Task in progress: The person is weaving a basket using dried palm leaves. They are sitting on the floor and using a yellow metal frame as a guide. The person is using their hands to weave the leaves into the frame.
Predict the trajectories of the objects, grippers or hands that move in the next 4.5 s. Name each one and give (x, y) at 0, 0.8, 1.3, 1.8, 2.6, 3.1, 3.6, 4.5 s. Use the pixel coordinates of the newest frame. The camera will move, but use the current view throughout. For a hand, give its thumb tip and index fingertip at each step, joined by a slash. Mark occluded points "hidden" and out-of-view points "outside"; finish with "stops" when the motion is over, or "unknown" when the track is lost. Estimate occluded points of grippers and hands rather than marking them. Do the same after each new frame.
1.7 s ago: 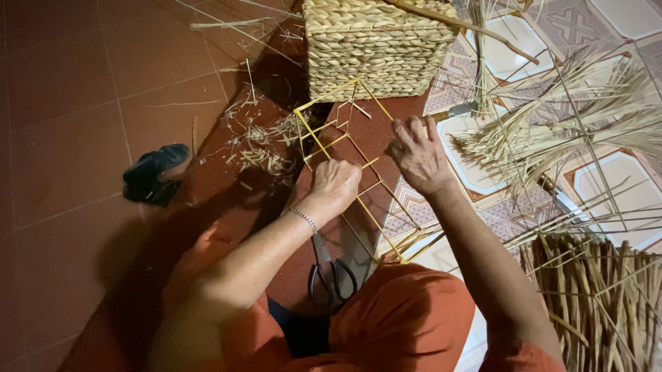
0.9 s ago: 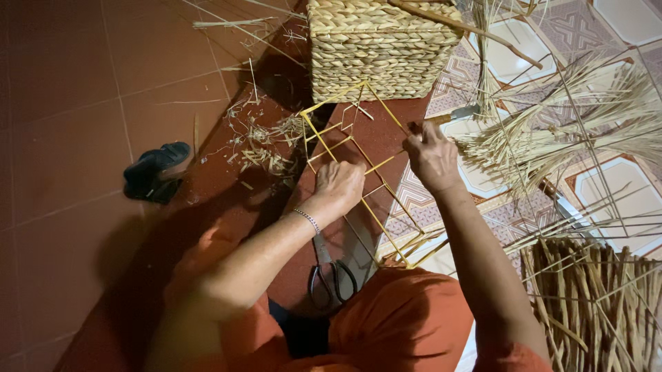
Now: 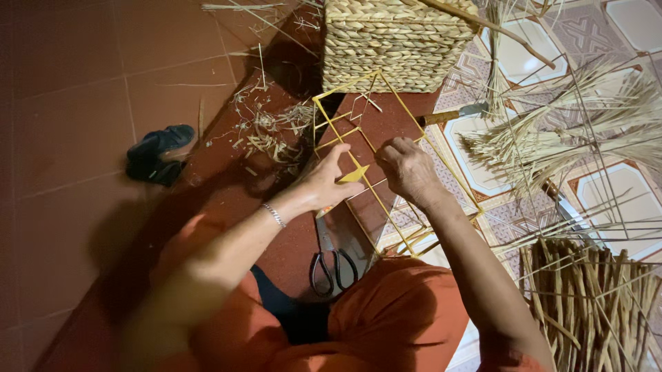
yellow metal wire basket frame: (393, 167) (391, 167) (394, 164) (378, 165) (383, 190) stops
roll of yellow tape: (341, 192) (334, 194) (334, 202) (364, 166) (425, 177) (378, 180) (319, 176) hidden
left hand: (364, 188)/(349, 140) (346, 178)/(342, 175) (355, 182)/(349, 180) (348, 144)/(346, 173) (433, 173)/(431, 174) (402, 166)/(382, 175) (344, 176)/(321, 172) (331, 177)/(329, 181)
right hand: (384, 164)/(379, 157) (372, 174)/(363, 163) (362, 175)/(366, 163) (413, 144)/(412, 145) (439, 184)/(435, 181) (437, 181)/(433, 188) (436, 183)/(435, 186) (430, 186)/(434, 181)

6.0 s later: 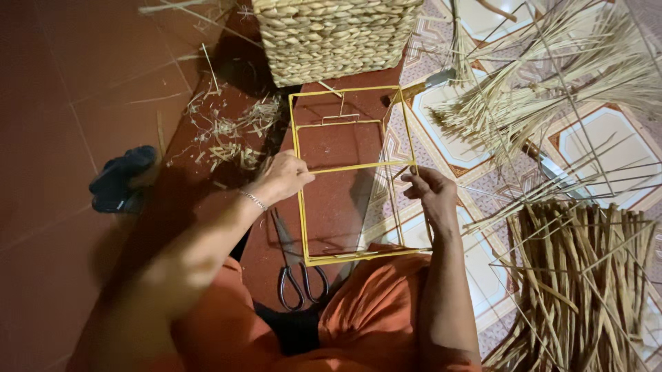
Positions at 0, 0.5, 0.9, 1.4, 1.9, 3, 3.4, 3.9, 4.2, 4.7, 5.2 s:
yellow metal wire basket frame: (357, 174) (371, 126) (370, 138) (367, 142) (370, 140) stops
roll of yellow tape: hidden (255, 162) (255, 200) (263, 218) (266, 217) (268, 219) (269, 218) (270, 219) stops
left hand: (313, 177)/(304, 182) (306, 171)/(303, 167) (300, 196)/(300, 195) (317, 215)/(306, 215) (323, 219)/(313, 216) (322, 215)/(321, 212) (317, 216)/(335, 206) (321, 219)/(325, 213) (324, 217)/(322, 213) (312, 224)/(336, 211) (315, 218)/(324, 214)
right hand: (413, 176)/(410, 171) (422, 169)/(430, 160) (408, 187)/(403, 187) (409, 184)/(405, 195) (409, 190)/(404, 187) (407, 192)/(402, 188) (367, 198)/(377, 182) (360, 202)/(365, 193) (361, 202)/(368, 192) (361, 199)/(367, 197) (361, 200)/(367, 200)

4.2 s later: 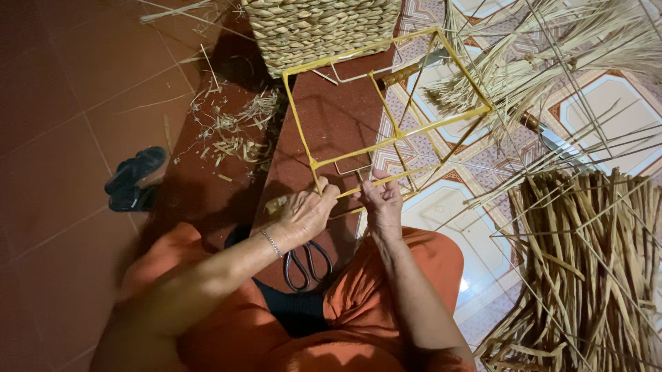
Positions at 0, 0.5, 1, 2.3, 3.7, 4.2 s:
left hand: (333, 200)/(330, 197) (322, 209)/(344, 194) (324, 202)/(333, 198) (329, 197)/(325, 200) (330, 204)/(330, 203) (329, 204)/(329, 204)
right hand: (368, 184)/(374, 174) (368, 181)/(374, 179) (368, 183)/(374, 182) (414, 168)/(417, 160) (433, 165)/(427, 157) (434, 161)/(426, 162)

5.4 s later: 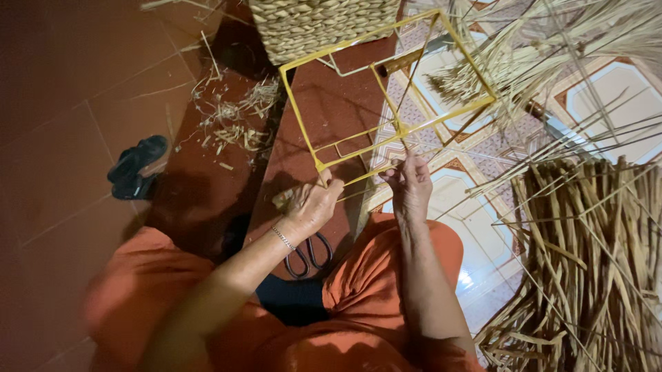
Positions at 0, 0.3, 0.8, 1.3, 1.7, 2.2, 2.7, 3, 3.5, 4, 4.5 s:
yellow metal wire basket frame: (383, 105) (384, 101) (376, 82) (351, 100) (347, 105) (352, 118) (354, 141) (351, 136) (348, 137) (339, 106) (356, 145)
roll of yellow tape: (291, 197) (291, 196) (296, 194) (312, 192) (326, 191) (304, 201) (297, 193) (301, 191) (302, 176) (304, 152) (335, 140)
left hand: (332, 190)/(333, 189) (335, 188)/(332, 190) (344, 179)/(343, 180) (344, 174)/(343, 169) (340, 192)/(333, 139) (298, 191)/(300, 183) (304, 187)/(301, 182) (306, 190)/(303, 190) (311, 194)/(310, 199) (282, 156)/(298, 164) (343, 116)/(347, 125)
right hand: (411, 159)/(406, 160) (379, 166)/(374, 170) (364, 168)/(362, 171) (360, 168)/(361, 149) (359, 161)/(367, 135) (341, 169)/(352, 134) (335, 178)/(345, 142) (335, 161)/(344, 149) (314, 171)/(314, 170) (359, 99)/(358, 101) (398, 122)/(394, 129)

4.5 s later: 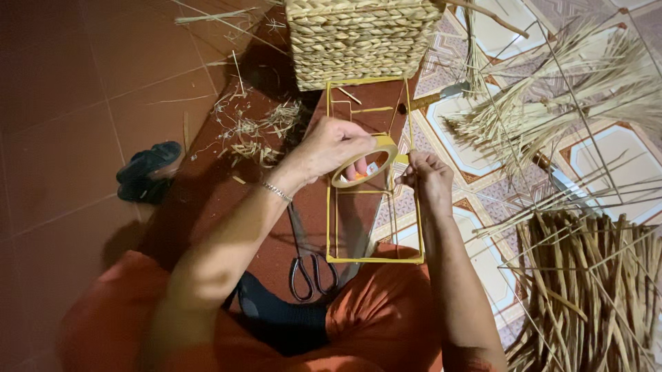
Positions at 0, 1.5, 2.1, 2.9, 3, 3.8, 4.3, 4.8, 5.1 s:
yellow metal wire basket frame: (373, 170) (378, 172) (374, 162) (360, 154) (361, 154) (367, 161) (365, 161) (358, 171) (353, 172)
roll of yellow tape: (363, 164) hidden (279, 160) hidden hidden hidden hidden hidden hidden
left hand: (374, 144)/(375, 152) (345, 168)/(334, 166) (341, 157)/(335, 156) (339, 160)/(334, 163) (343, 164)/(334, 162) (338, 158)/(331, 163) (339, 164)/(332, 170) (329, 169)/(324, 173) (323, 170)/(319, 170)
right hand: (415, 153)/(410, 159) (405, 163)/(406, 158) (399, 150)/(412, 150) (354, 160)/(361, 155) (374, 149)/(373, 150) (402, 139)/(401, 146) (392, 158)/(389, 152) (392, 163)/(391, 157) (387, 162)/(391, 161)

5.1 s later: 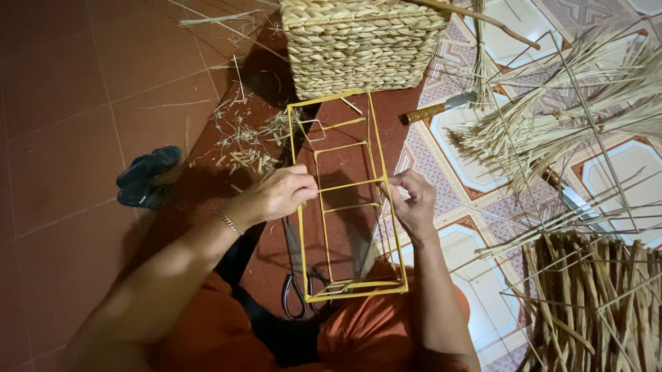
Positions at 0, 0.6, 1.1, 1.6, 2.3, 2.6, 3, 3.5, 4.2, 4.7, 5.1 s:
yellow metal wire basket frame: (346, 194) (334, 199) (335, 202) (354, 197) (362, 191) (364, 181) (359, 181) (361, 183) (362, 172) (364, 161) (361, 152)
roll of yellow tape: hidden hidden hidden (286, 218) (286, 217) (297, 210) (309, 202) (326, 200) stops
left hand: (314, 192)/(310, 192) (303, 198)/(302, 198) (301, 201)/(292, 207) (322, 204)/(317, 200) (330, 189)/(320, 193) (334, 182)/(319, 188) (340, 176)/(327, 180) (345, 230)/(339, 231) (346, 274)/(347, 271) (359, 242)/(353, 244) (357, 237)/(352, 240)
right hand: (384, 184)/(388, 183) (378, 191)/(372, 179) (378, 187)/(374, 186) (394, 179)/(387, 179) (403, 171)/(399, 172) (438, 185)/(434, 178) (376, 271)/(375, 265) (418, 275)/(433, 261) (442, 251)/(430, 247) (438, 241)/(427, 237) (372, 234)/(370, 232)

